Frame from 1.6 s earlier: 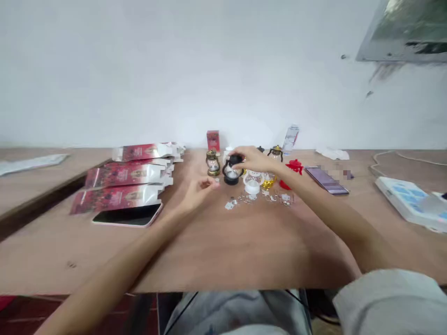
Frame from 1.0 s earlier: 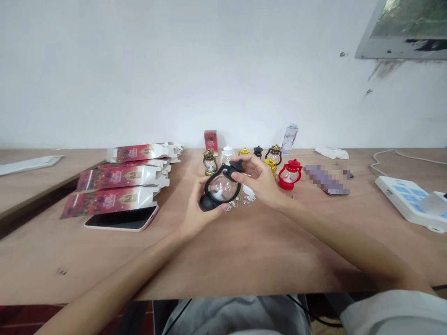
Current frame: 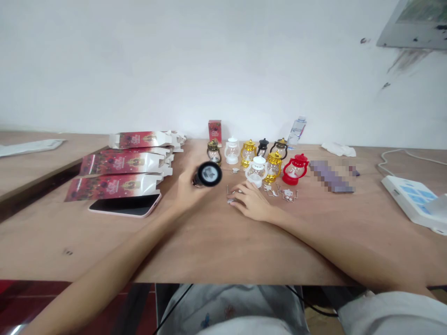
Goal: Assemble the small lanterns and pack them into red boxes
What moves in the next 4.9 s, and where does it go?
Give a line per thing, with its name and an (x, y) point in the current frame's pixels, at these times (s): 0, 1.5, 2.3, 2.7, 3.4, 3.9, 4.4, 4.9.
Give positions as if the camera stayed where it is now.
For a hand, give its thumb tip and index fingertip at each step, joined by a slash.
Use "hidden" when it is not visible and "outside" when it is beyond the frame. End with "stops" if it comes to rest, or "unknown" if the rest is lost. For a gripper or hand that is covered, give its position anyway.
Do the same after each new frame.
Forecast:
black mini lantern: (207, 174) (222, 188) (223, 190) (224, 190) (228, 193) (229, 193) (223, 184) (224, 185)
left hand: (216, 181)/(209, 165) (219, 189)/(228, 177) (221, 191)/(227, 181) (220, 192)/(227, 181) (227, 195)/(233, 184) (229, 196)/(234, 184) (222, 190)/(225, 175) (223, 191)/(225, 177)
right hand: (231, 204)/(228, 199) (235, 195)/(237, 197) (235, 195)/(237, 195) (239, 195)/(238, 196) (238, 196)/(237, 199) (238, 195)/(236, 199) (238, 192)/(235, 191) (241, 186)/(240, 182)

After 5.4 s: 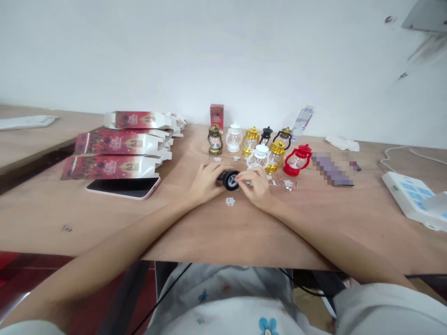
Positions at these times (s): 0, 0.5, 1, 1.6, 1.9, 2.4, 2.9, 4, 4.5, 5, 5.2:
black mini lantern: (229, 180) (223, 170) (224, 171) (227, 178) (230, 181) (230, 181) (230, 182) (219, 165) (220, 165) (223, 169) (225, 172)
left hand: (226, 183)/(232, 170) (222, 175)/(225, 162) (221, 176)/(225, 164) (225, 181)/(229, 169) (227, 182)/(233, 171) (229, 182)/(232, 170) (226, 182)/(233, 172) (222, 171)/(221, 156) (221, 171)/(221, 159) (222, 174)/(225, 161) (224, 176)/(227, 163)
right hand: (239, 180)/(238, 181) (243, 179)/(238, 176) (244, 178)/(240, 180) (242, 178)/(240, 178) (240, 179)/(240, 179) (233, 181)/(238, 174) (234, 179)/(237, 174) (232, 200)/(228, 199) (231, 204)/(228, 208) (231, 201)/(222, 207) (232, 196)/(227, 198)

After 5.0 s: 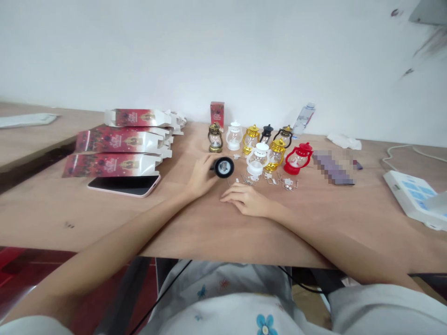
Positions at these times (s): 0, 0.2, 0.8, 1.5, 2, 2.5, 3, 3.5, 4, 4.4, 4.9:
black mini lantern: (223, 167) (224, 170) (229, 176) (231, 177) (230, 179) (232, 183) (215, 160) (220, 163) (225, 170) (230, 178) (232, 179)
white battery cover: (223, 198) (227, 193) (235, 176) (234, 178) (233, 180) (234, 185) (215, 160) (219, 163) (225, 171) (229, 175) (234, 180)
left hand: (222, 172)/(225, 159) (224, 175)/(227, 162) (231, 181)/(230, 167) (232, 182)/(231, 168) (234, 184)/(233, 170) (231, 183)/(235, 172) (220, 169)/(214, 151) (221, 171)/(217, 162) (212, 180)/(224, 171) (219, 183)/(233, 174) (227, 181)/(233, 171)
right hand: (230, 199)/(221, 205) (231, 194)/(226, 196) (247, 181)/(234, 177) (240, 185)/(230, 182) (239, 187)/(231, 185) (232, 189)/(236, 170) (239, 180)/(235, 177) (240, 181)/(236, 181) (241, 182)/(238, 184) stops

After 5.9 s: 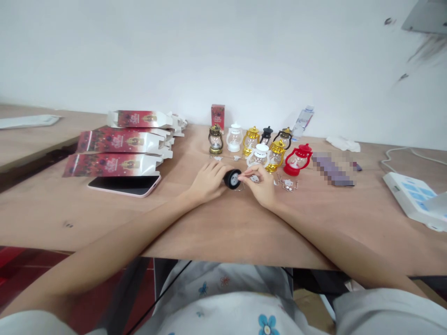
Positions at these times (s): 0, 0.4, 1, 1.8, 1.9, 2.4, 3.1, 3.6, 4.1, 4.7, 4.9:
black mini lantern: (232, 179) (232, 180) (204, 151) (214, 158) (213, 157) (214, 158) (212, 158) (211, 155) (212, 158) (216, 161) (218, 164)
white battery cover: (235, 180) (235, 182) (194, 147) hidden hidden hidden hidden hidden hidden hidden hidden
thin wire lantern handle: hidden hidden (229, 190) (239, 178) (241, 178) (239, 178) (240, 180) (242, 175) (240, 178) (239, 181) (239, 182)
left hand: (225, 183)/(232, 171) (226, 181)/(233, 172) (210, 151)/(196, 146) (209, 151)/(212, 152) (207, 149)/(212, 153) (208, 150)/(214, 152) (206, 150)/(213, 151) (204, 150)/(210, 151) (206, 149)/(212, 152) (213, 150)/(220, 154) (216, 153)/(221, 157)
right hand: (238, 177)/(245, 175) (238, 178)/(244, 178) (234, 189)/(231, 190) (242, 176)/(237, 178) (242, 175)/(238, 178) (242, 176)/(238, 179) (242, 177)/(237, 179) (244, 173)/(240, 175) (242, 177)/(239, 181) stops

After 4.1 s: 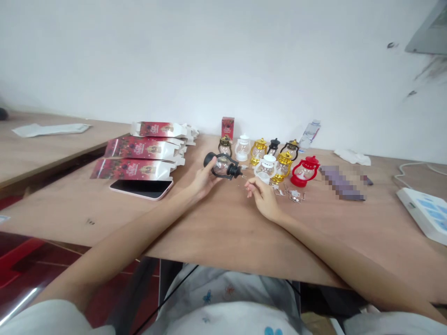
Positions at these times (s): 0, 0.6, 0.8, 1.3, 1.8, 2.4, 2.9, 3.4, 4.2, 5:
black mini lantern: (222, 167) (226, 169) (228, 172) (229, 173) (228, 172) (229, 166) (230, 168) (229, 166) (246, 180) (246, 180)
red cardboard lantern box: (133, 169) (133, 169) (133, 169) (133, 169) (133, 169) (133, 169) (133, 169) (133, 169) (134, 170) (218, 127)
left hand: (217, 158)/(222, 160) (224, 159)/(229, 162) (226, 162)/(231, 165) (228, 162)/(231, 165) (228, 164)/(226, 162) (226, 160)/(226, 159) (230, 164)/(227, 161) (225, 163)/(227, 160) (160, 176)/(165, 165) (229, 155)/(206, 121)
right hand: (251, 185)/(247, 189) (252, 182)/(250, 188) (250, 183)/(248, 189) (249, 181)/(249, 188) (250, 179)/(250, 187) (248, 179)/(252, 179) (256, 177)/(257, 174) (245, 195)/(254, 175) (247, 184)/(254, 165) (254, 191)/(264, 173)

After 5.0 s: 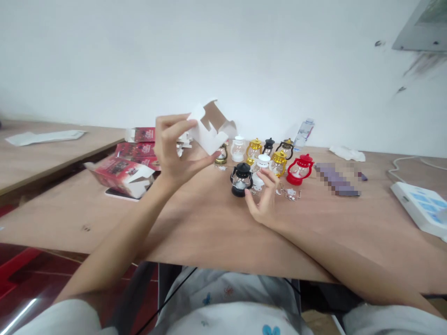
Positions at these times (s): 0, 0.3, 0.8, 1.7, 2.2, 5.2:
black mini lantern: (242, 180) (242, 180) (242, 180) (242, 180) (242, 180) (236, 164)
red cardboard lantern box: (206, 130) (219, 154) (211, 152) (218, 158) (210, 163) hidden
left hand: (221, 157)/(195, 124) (223, 176)/(211, 152) (221, 167)/(216, 153) (224, 176)/(229, 166) (223, 177)/(215, 152) unknown
right hand: (249, 191)/(257, 173) (254, 180)/(267, 161) (223, 149)/(229, 142) (238, 151)/(231, 148) (231, 160)/(219, 151) (237, 172)/(237, 144)

